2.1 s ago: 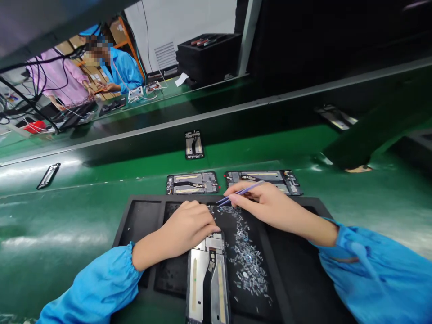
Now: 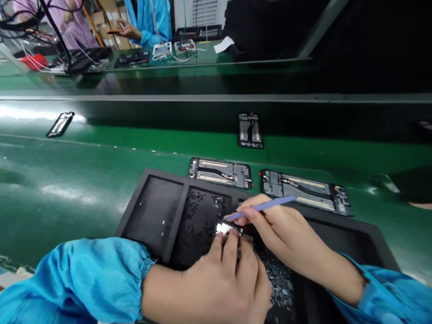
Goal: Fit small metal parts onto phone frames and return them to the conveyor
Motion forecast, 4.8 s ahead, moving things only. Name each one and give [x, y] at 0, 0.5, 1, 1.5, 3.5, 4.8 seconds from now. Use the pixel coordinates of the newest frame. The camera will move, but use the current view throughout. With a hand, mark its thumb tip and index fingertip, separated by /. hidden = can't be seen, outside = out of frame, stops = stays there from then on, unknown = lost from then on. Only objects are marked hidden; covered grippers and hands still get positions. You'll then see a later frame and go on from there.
purple tweezers: [261, 208] [264, 212] [264, 212] [263, 210] hidden [290, 183]
phone frame with black flex cable: [231, 270] [230, 270] [231, 272] [230, 273] [232, 266] [227, 286]
left hand: [268, 298]/[257, 256] [265, 296]/[258, 255] [263, 296]/[257, 255] [264, 296]/[258, 254] [273, 308]/[257, 253] [230, 230]/[224, 234]

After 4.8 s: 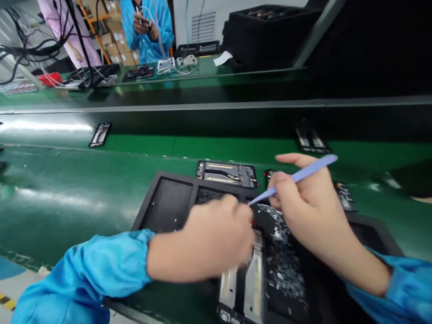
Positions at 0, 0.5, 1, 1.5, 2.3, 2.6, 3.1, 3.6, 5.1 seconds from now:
purple tweezers: [294, 178] [276, 204] [269, 207] [285, 181] [299, 194] [292, 194] [291, 195] [338, 169] [273, 156]
phone frame with black flex cable: [243, 274] [277, 289] [280, 285] [298, 289] outside hidden [239, 136] [255, 120] [255, 120]
left hand: [242, 224]/[236, 228] [232, 214]/[234, 219] [235, 219]/[233, 223] [233, 220]/[237, 223] [264, 299]/[258, 246] [248, 291]/[259, 242] [224, 145]/[220, 113] [236, 149]/[241, 152] [244, 169]/[242, 171]
right hand: [272, 174]/[271, 160] [259, 200]/[276, 197] [256, 202]/[264, 208] [272, 174]/[291, 177] [288, 195]/[278, 200] [275, 196]/[272, 200] [279, 195]/[273, 204] [325, 156]/[308, 178] [264, 154]/[263, 151]

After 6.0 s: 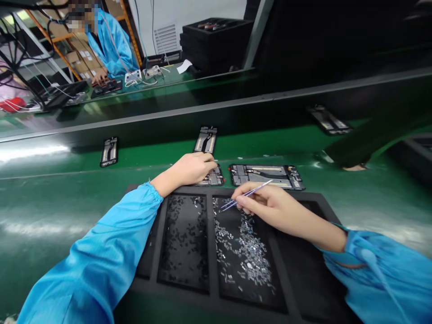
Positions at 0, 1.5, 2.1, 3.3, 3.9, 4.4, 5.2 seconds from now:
purple tweezers: [246, 195] [331, 134] [258, 156] [253, 163] [267, 160] [246, 178] [264, 157]
left hand: [208, 168]/[215, 168] [234, 191]/[235, 175] [232, 191]/[233, 174] [235, 191]/[234, 176] [234, 191]/[234, 175] [235, 192]/[234, 176] [238, 178]/[236, 163]
right hand: [233, 198]/[235, 206] [320, 127]/[305, 143] [251, 155]/[250, 163] [243, 164]/[243, 172] [253, 159]/[253, 169] [242, 177]/[237, 183] [251, 161]/[249, 158]

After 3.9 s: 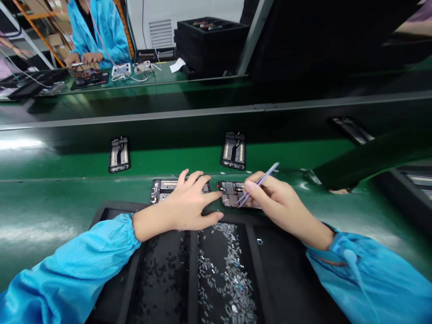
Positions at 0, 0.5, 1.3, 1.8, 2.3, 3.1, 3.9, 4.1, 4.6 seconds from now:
purple tweezers: [259, 184] [235, 199] [255, 178] [339, 221] [391, 269] [302, 269] [298, 285] [299, 297] [288, 276]
phone frame with black flex cable: [253, 195] [253, 195] [254, 196] [259, 185] [230, 217] [261, 319] outside outside outside
left hand: [221, 215]/[222, 195] [222, 216]/[222, 196] [226, 200]/[225, 180] [236, 200]/[240, 178] [246, 170]/[224, 163] outside outside outside outside
right hand: [243, 182]/[243, 192] [231, 198]/[225, 203] [241, 183]/[239, 178] [314, 229]/[301, 209] [354, 271]/[321, 258] [276, 265]/[266, 265] [273, 263]/[260, 242] [268, 264]/[257, 246] [250, 257]/[241, 232]

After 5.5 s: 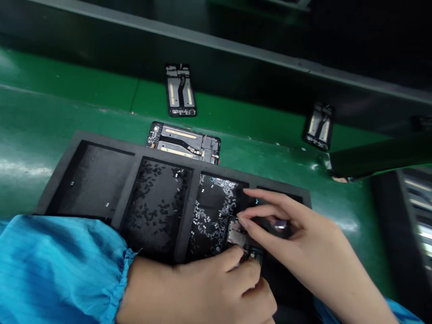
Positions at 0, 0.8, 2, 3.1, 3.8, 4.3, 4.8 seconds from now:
purple tweezers: [279, 224] [271, 215] [265, 206] [248, 207] [287, 177] [311, 158] [278, 170]
phone frame with black flex cable: [243, 267] [242, 267] [242, 270] [245, 270] [243, 267] [244, 270] [223, 269]
phone frame with black flex cable: [180, 90] [180, 90] [180, 90] [180, 90] [233, 86] [287, 154] [264, 164]
left hand: [260, 319]/[257, 308] [262, 323]/[253, 307] [248, 316]/[255, 291] outside/[256, 294] outside/[253, 297] outside/[260, 308] unknown
right hand: [247, 218]/[242, 194] [240, 214]/[235, 196] [250, 213]/[241, 217] [246, 208]/[233, 202] [216, 106]/[240, 99] [283, 165]/[282, 145] unknown

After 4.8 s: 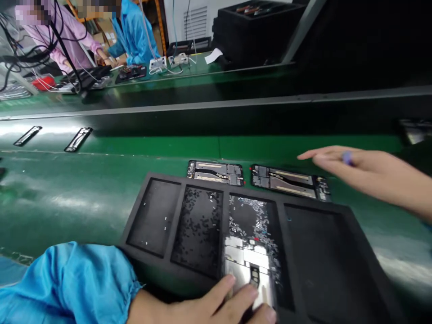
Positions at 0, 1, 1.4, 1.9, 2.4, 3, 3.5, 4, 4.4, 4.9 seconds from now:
purple tweezers: [296, 182] [226, 206] [241, 194] [238, 205] [238, 210] [292, 205] [273, 225] [270, 221] [310, 213] [309, 208]
phone frame with black flex cable: [269, 271] [233, 269] [234, 271] [232, 272] [233, 272] [237, 275] [237, 289] [234, 296] [227, 286] [195, 124]

